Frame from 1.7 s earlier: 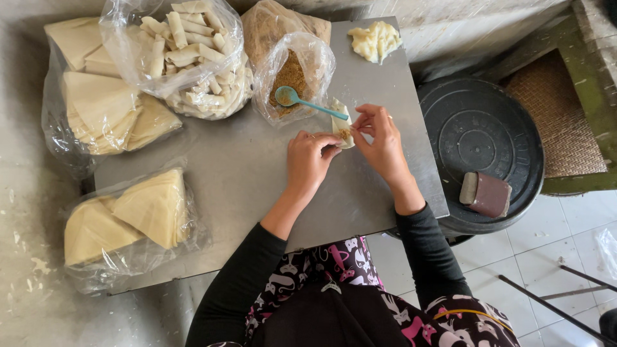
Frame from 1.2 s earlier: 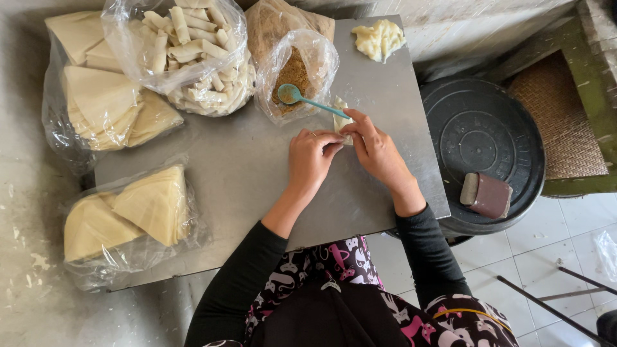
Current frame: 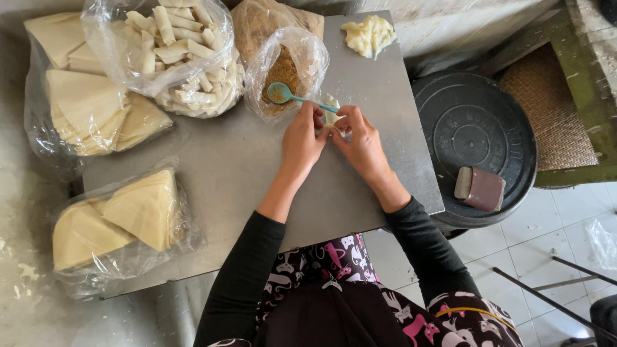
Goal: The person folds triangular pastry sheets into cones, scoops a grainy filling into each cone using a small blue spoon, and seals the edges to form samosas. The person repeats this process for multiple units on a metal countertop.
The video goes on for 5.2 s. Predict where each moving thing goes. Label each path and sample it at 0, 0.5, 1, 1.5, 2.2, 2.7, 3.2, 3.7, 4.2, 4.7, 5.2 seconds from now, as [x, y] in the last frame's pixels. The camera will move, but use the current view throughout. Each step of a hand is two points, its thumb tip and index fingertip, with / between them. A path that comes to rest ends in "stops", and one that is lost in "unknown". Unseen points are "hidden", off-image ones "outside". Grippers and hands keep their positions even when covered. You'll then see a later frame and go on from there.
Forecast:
small filled pastry roll: [330, 116] [333, 121] [333, 122] [331, 117] [320, 99] [302, 95] [283, 91] [280, 92] [276, 88] [280, 88] [295, 86]
left hand: [328, 129]/[318, 114] [328, 129]/[329, 124] [330, 122]/[321, 124] [331, 124]/[323, 122] [315, 118]/[309, 97] [314, 118]/[308, 96] [311, 119]/[310, 102] [309, 121]/[310, 102] [283, 100]/[274, 84] [281, 105]/[273, 87] [289, 101]/[281, 91]
right hand: [332, 130]/[340, 112] [346, 125]/[344, 120] [343, 123]/[351, 117] [340, 121]/[338, 116] [348, 108]/[327, 80] [351, 88]/[344, 70] [334, 84]/[326, 82] [347, 115]/[327, 108] [399, 66]/[391, 43] [406, 76]/[397, 60] [404, 79]/[404, 59]

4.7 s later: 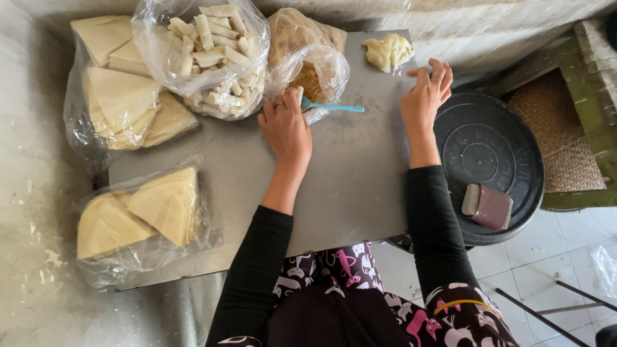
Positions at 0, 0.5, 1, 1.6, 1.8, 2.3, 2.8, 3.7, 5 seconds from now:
small filled pastry roll: [299, 95] [318, 93] hidden hidden hidden hidden hidden hidden hidden
clear plastic bag of triangular pastry sheets: [142, 218] [142, 218] [142, 218] [176, 217] [188, 222] [179, 214] [190, 229] [177, 228] [186, 219]
left hand: [299, 112]/[293, 94] [311, 106]/[305, 96] [157, 136]/[137, 125] [162, 243]/[134, 248] [180, 259]/[144, 256] [202, 248]/[158, 225] [239, 257]/[189, 243] [303, 267]/[306, 264] [199, 277]/[166, 276]
right hand: [418, 92]/[410, 76] [417, 94]/[417, 75] [405, 91]/[417, 71] [245, 253]/[241, 244] [244, 251]/[239, 234] [218, 202]/[213, 189] [335, 193]/[348, 186] [207, 225]/[204, 210] [264, 198]/[273, 182]

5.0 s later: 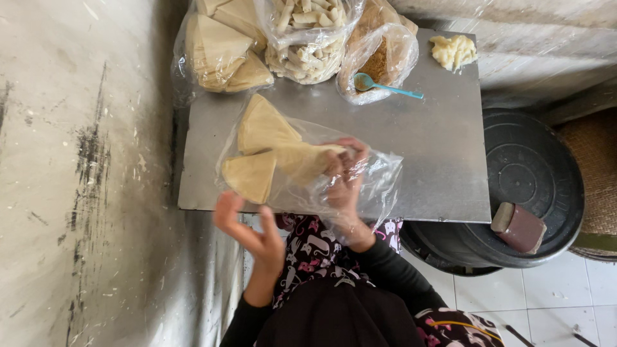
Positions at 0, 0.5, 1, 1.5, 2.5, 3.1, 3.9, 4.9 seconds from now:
clear plastic bag of triangular pastry sheets: [265, 154] [272, 152] [287, 154] [293, 184] [251, 144] stops
small stack of triangular pastry sheets: [307, 162] [426, 190] [429, 191] [429, 191] [429, 191] [429, 192] [375, 135] [375, 108]
left hand: [265, 206]/[241, 196] [258, 141]/[230, 139] [277, 142]/[254, 145] [267, 164]/[288, 158] [226, 128]/[218, 121] [419, 196]/[418, 173] [365, 151]/[372, 125] [373, 122]/[362, 95]
right hand: [330, 154]/[342, 142] [443, 169]/[453, 156] [334, 190]/[325, 176] [317, 199]/[308, 185] [460, 156]/[462, 146] [427, 196]/[441, 181] [390, 110]/[389, 101] [400, 106]/[390, 108]

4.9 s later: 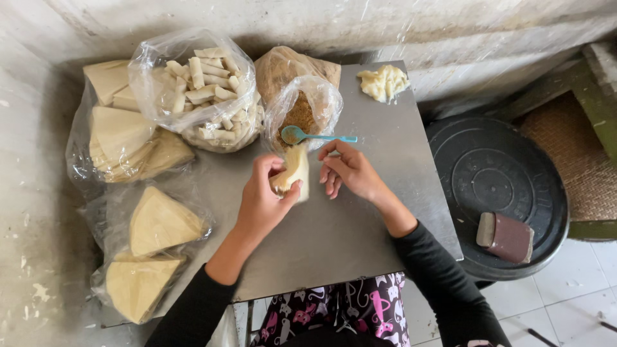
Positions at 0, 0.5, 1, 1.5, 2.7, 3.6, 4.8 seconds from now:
small stack of triangular pastry sheets: [294, 173] [317, 181] [321, 184] [330, 188] [319, 193] [322, 193] [321, 201]
left hand: [301, 183]/[281, 159] [286, 170]/[279, 153] [318, 186]/[308, 161] [327, 192]/[306, 170] [321, 200]/[320, 179] [319, 210]/[320, 180] [320, 208]/[321, 186]
right hand: [330, 156]/[322, 158] [348, 143]/[314, 149] [333, 185]/[318, 161] [338, 182]/[325, 157] [343, 142]/[349, 129] [341, 141]/[348, 130] [326, 204]/[322, 199]

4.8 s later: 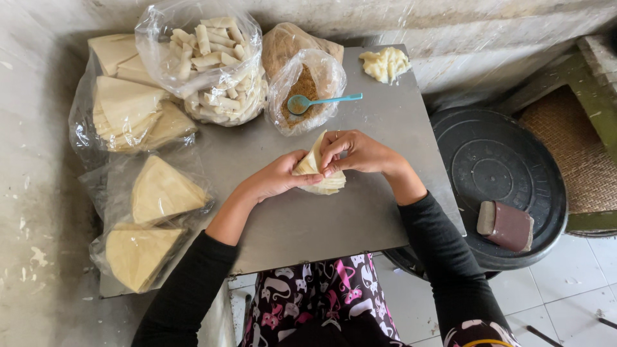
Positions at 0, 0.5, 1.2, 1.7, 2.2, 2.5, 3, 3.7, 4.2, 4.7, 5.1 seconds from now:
small stack of triangular pastry sheets: [321, 170] [321, 167] [319, 168] [319, 170] [309, 167] [299, 165] [283, 164] stops
single triangular pastry sheet: hidden hidden hidden [322, 153] [364, 116] [345, 162] [347, 148] stops
single triangular pastry sheet: hidden hidden hidden hidden hidden hidden hidden [299, 152] [335, 175] [357, 185] [350, 176]
left hand: [320, 180]/[320, 162] [317, 178]/[317, 160] [314, 173]/[317, 159] [313, 173]/[318, 158] [301, 175]/[299, 164] [288, 169]/[278, 143] [282, 151]/[280, 143] [290, 152]/[278, 148] [332, 159]/[323, 150] [352, 170]/[345, 153] [337, 168]/[329, 153]
right hand: [326, 175]/[322, 170] [323, 172]/[316, 167] [312, 178]/[310, 161] [323, 148]/[321, 147] [375, 96]/[372, 96] [343, 160]/[337, 146] [322, 150]/[322, 144] [314, 149]/[304, 126] [349, 165]/[348, 157] [367, 170]/[365, 158] [362, 166]/[365, 155]

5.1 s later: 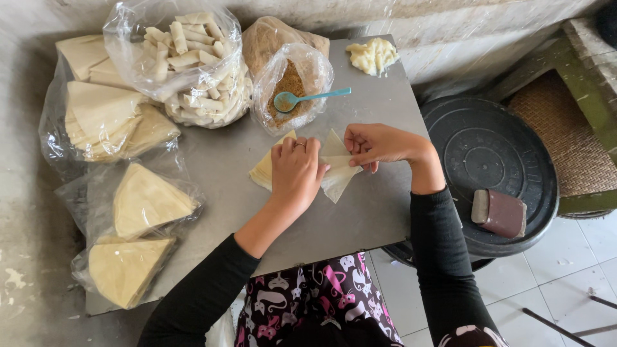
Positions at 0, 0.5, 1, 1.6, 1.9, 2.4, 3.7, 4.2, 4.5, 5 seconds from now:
right hand: [351, 163]/[354, 152] [366, 118]/[372, 107] [403, 79]/[384, 65] [372, 131]/[350, 128] [368, 147]/[338, 135] [363, 151]/[327, 143] [324, 99]/[319, 92] [325, 96]/[317, 97] [332, 94]/[322, 96] [352, 88]/[338, 93]

